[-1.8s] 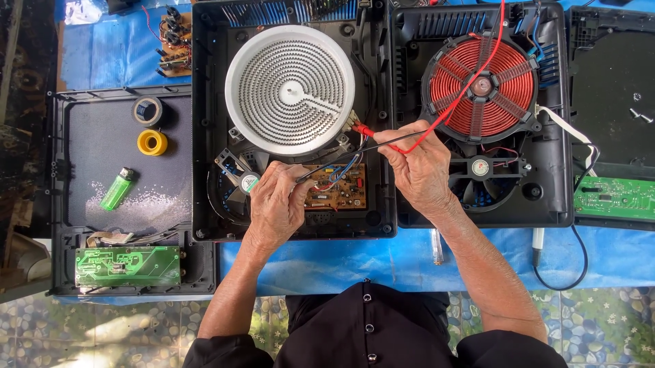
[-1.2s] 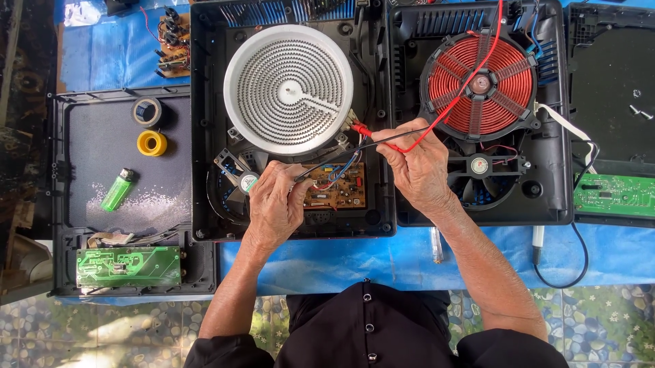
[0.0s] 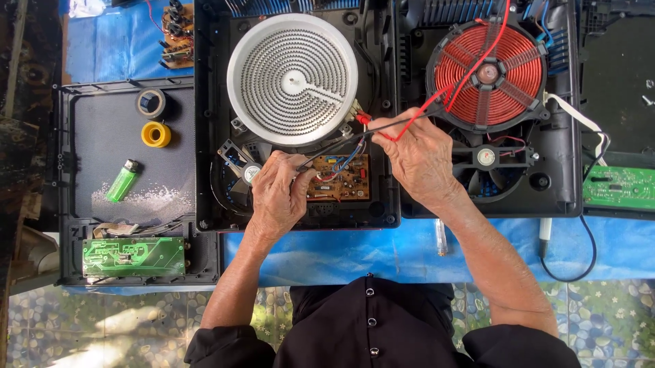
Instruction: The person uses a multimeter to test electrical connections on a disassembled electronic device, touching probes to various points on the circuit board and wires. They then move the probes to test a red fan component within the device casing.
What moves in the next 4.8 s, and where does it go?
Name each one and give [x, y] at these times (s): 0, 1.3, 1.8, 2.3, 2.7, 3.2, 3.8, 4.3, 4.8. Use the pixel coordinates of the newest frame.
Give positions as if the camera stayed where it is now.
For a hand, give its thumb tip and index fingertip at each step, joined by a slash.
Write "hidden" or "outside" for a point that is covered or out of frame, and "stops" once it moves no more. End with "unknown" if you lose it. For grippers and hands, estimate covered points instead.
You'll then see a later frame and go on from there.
red multimeter probe: [381, 132] [377, 113] [369, 115] [368, 121] [374, 111] [381, 100] [380, 92] stops
black multimeter probe: [299, 170] [294, 171] [299, 166] [299, 165] [300, 167] [326, 137] [349, 98] [352, 113] [357, 111]
left hand: [311, 169]/[309, 166] [309, 167]/[305, 162] [310, 168]/[308, 166] [308, 169]/[306, 167] [311, 169]/[308, 166] [336, 136]/[335, 134] [360, 108]/[356, 104] [363, 117]/[362, 108] [360, 115]/[358, 108]
right hand: [372, 132]/[367, 124] [361, 118]/[369, 112] [355, 117]/[359, 114] [352, 120]/[357, 121] [357, 108]/[364, 116] [363, 97]/[368, 107] [366, 87]/[368, 96] [371, 83]/[369, 95] [378, 83]/[375, 92]

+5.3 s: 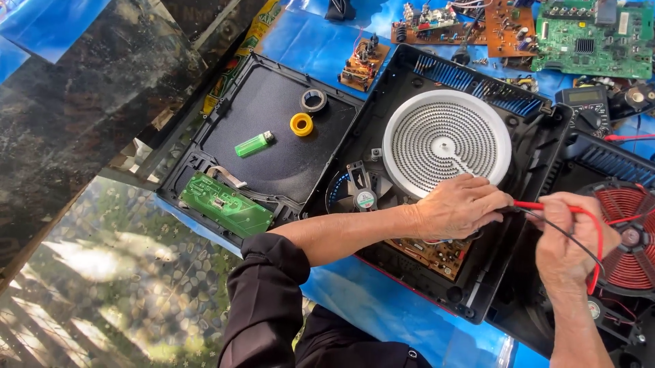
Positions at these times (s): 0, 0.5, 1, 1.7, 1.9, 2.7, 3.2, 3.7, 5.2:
red multimeter probe: [540, 206] [533, 208] [544, 211] [518, 216] [544, 213] [534, 211] [535, 211] [534, 211] [540, 211]
black multimeter probe: [504, 209] [493, 201] [487, 197] stops
left hand: [502, 214]/[505, 202] [497, 209]/[498, 200] [494, 206]/[496, 200] stops
right hand: [550, 195]/[540, 201] [532, 198]/[523, 202] [547, 200]/[538, 206] [513, 206]/[512, 212] [545, 204]/[536, 211] [542, 201]/[531, 208] [539, 199]/[532, 207] [539, 200]/[531, 207] [545, 200]/[536, 206]

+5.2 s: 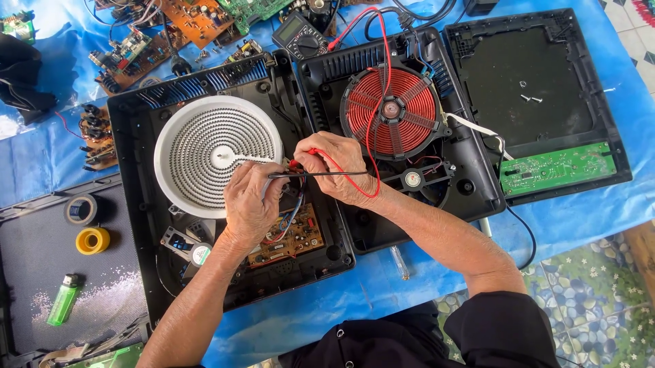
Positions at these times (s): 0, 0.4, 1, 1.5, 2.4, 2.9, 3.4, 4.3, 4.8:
red multimeter probe: [303, 157] [303, 156] [303, 160] [305, 160] [304, 156] [303, 157] [313, 169] stops
right hand: [296, 148]/[297, 156] [296, 148]/[298, 155] [296, 151]/[299, 157] [296, 152]/[297, 157] [298, 146]/[300, 156] [298, 145]/[299, 156] [292, 156]/[309, 166] [308, 143]/[317, 166] [305, 143]/[319, 167]

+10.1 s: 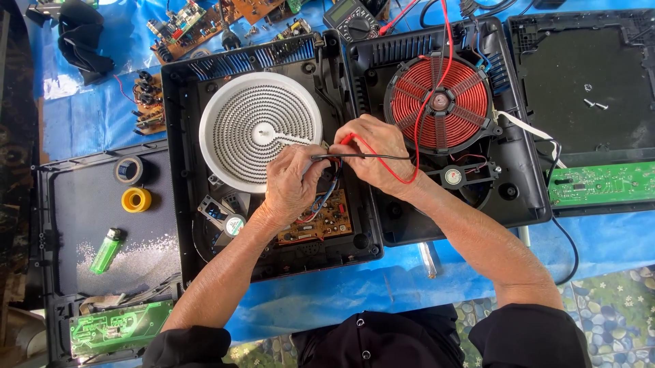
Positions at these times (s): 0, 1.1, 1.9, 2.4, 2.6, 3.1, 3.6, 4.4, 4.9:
red multimeter probe: [345, 141] [348, 134] [347, 138] [346, 139] [344, 141] [341, 144] [343, 146] [347, 176] [357, 191]
black multimeter probe: [318, 156] [319, 155] [318, 154] [318, 157] [318, 157] [316, 159] [312, 151] [300, 194] [298, 194]
left hand: [326, 157]/[325, 153] [326, 157]/[325, 153] [326, 158]/[324, 155] [325, 158]/[323, 155] [326, 159]/[324, 156] [326, 157]/[325, 154] [326, 160]/[322, 157] [313, 200]/[307, 197] [312, 196]/[310, 193]
right hand: [332, 140]/[337, 144] [337, 130]/[342, 135] [335, 134]/[340, 139] [334, 134]/[340, 141] [332, 137]/[339, 142] [328, 141]/[335, 146] [328, 141]/[338, 146] [331, 175]/[333, 179] [348, 186]/[348, 191]

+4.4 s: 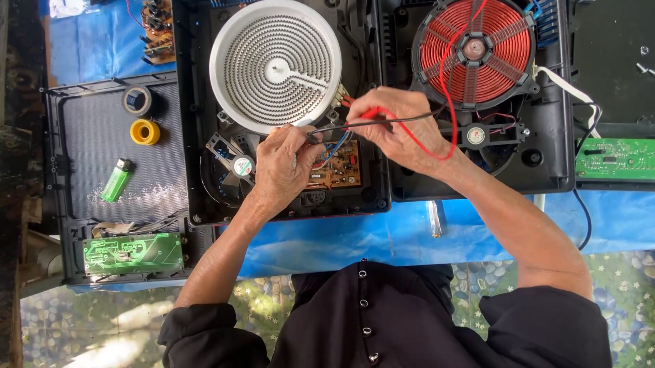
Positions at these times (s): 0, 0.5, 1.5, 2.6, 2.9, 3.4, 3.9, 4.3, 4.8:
red multimeter probe: [363, 116] [371, 134] [388, 147] [377, 143] [376, 143] [362, 169] [339, 173] [332, 169] [360, 160]
black multimeter probe: [310, 135] [309, 135] [314, 142] [308, 143] [311, 141] [285, 157] [292, 154] [292, 151] [300, 154]
left hand: [323, 143]/[317, 139] [323, 139]/[321, 135] [323, 143]/[322, 138] [323, 144]/[320, 140] [322, 143]/[321, 138] [298, 157]/[296, 151] [302, 152]/[299, 148] [306, 151]/[304, 147] [316, 154]/[311, 148]
right hand: [346, 113]/[348, 118] [363, 128]/[362, 134] [384, 149]/[378, 148] [373, 140]/[368, 139] [373, 143]/[369, 141] [356, 170]/[353, 170] [332, 173]/[329, 172] [327, 172]/[325, 171] [350, 160]/[347, 159]

